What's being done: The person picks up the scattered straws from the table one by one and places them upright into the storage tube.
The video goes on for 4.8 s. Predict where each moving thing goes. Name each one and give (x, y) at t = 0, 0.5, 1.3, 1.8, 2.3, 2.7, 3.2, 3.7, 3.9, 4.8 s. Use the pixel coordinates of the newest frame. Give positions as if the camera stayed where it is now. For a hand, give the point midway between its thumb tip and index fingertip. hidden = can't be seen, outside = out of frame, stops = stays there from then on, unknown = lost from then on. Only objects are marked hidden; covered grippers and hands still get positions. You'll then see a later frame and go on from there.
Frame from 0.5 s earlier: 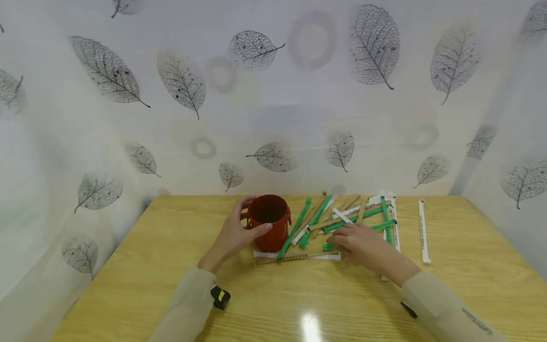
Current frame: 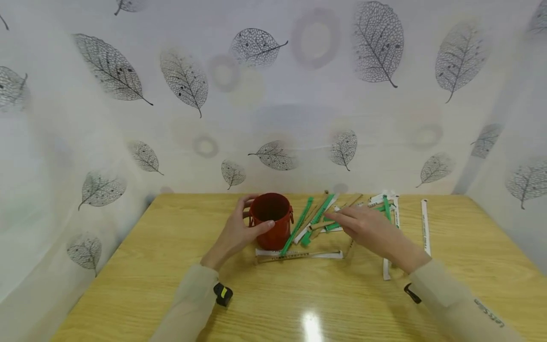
green wrapped straw: (350, 209) (338, 185) (286, 178) (288, 196) (290, 201) (261, 197) stops
brown wrapped straw: (323, 224) (323, 224) (323, 224) (323, 224) (323, 224) (323, 224) (339, 213) (336, 213) (329, 211) (347, 192)
right hand: (330, 221) (326, 164) (288, 153) (287, 175) (289, 188) (302, 187) (315, 229) (312, 228) (310, 218) (348, 164)

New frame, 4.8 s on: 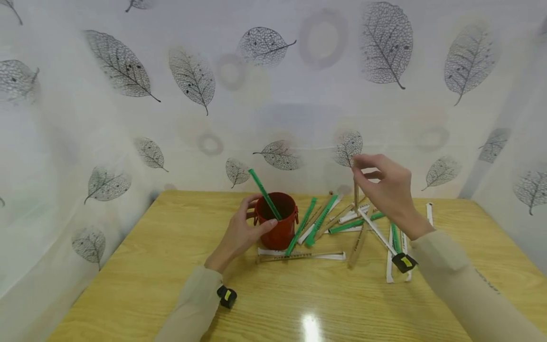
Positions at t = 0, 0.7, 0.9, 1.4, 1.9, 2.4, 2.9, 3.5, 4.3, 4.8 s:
brown wrapped straw: (356, 190) (335, 173) (323, 168) (297, 164) (291, 189) (291, 198) (269, 192) stops
green wrapped straw: (301, 228) (301, 228) (301, 228) (301, 228) (301, 228) (301, 228) (301, 228) (302, 225) (325, 205) (328, 178)
right hand: (355, 164) (341, 142) (330, 135) (303, 133) (290, 164) (289, 183) (302, 190) (295, 252) (310, 233) (336, 179)

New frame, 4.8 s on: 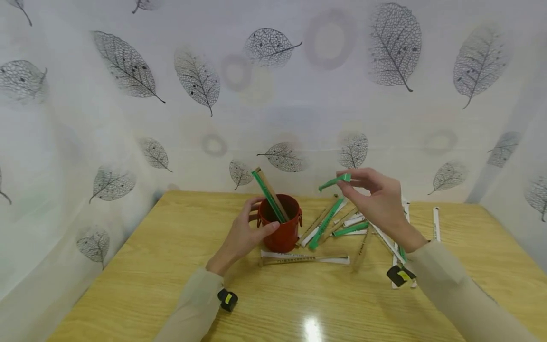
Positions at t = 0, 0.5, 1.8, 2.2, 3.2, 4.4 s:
green wrapped straw: (333, 181) (319, 159) (291, 179) (294, 196) (276, 194) (276, 194)
brown wrapped straw: (303, 259) (303, 259) (303, 259) (303, 259) (303, 259) (315, 248)
right hand: (341, 182) (327, 152) (289, 148) (292, 177) (318, 220) (353, 241)

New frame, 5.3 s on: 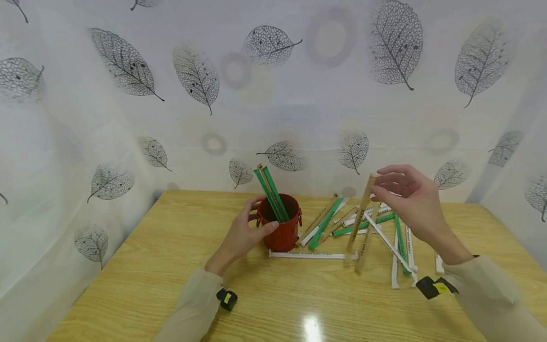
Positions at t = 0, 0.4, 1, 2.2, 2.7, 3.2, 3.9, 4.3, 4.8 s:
brown wrapped straw: (361, 213) (355, 202) (321, 161) (293, 194) (278, 190) stops
white wrapped straw: (313, 256) (313, 256) (313, 256) (313, 256) (313, 256) (313, 256) (313, 258) (314, 257) (322, 243)
right hand: (375, 184) (365, 172) (335, 127) (295, 176) (301, 182) (338, 248) (352, 258) (348, 259) (355, 241)

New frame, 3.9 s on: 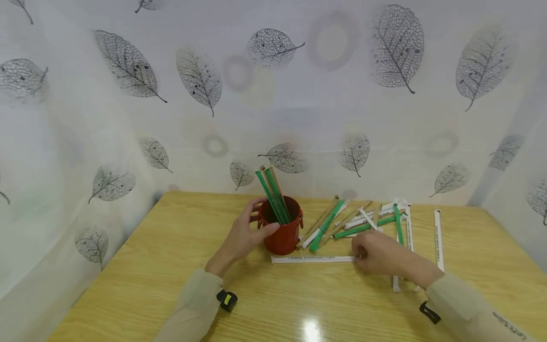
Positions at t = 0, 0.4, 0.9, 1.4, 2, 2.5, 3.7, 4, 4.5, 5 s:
white wrapped straw: (315, 259) (316, 259) (324, 245) (338, 229) (352, 218) (325, 175) (292, 194) (285, 192) stops
right hand: (353, 260) (350, 261) (357, 244) (369, 220) (365, 190) (338, 142) (292, 179) (304, 189) (318, 245) (332, 262)

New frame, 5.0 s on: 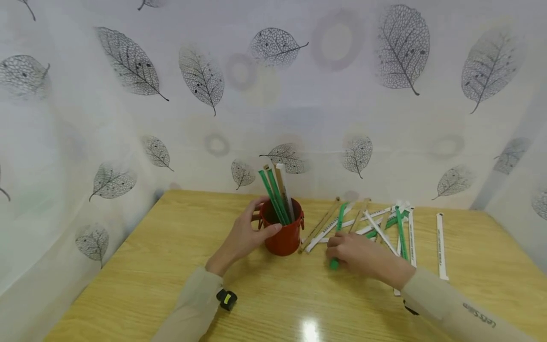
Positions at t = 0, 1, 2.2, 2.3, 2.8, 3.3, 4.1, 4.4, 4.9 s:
green wrapped straw: (338, 231) (337, 213) (299, 179) (297, 187) (297, 195) (286, 193) stops
right hand: (333, 264) (338, 197) (306, 154) (302, 162) (298, 180) (299, 183) (318, 249) (324, 258) (322, 239)

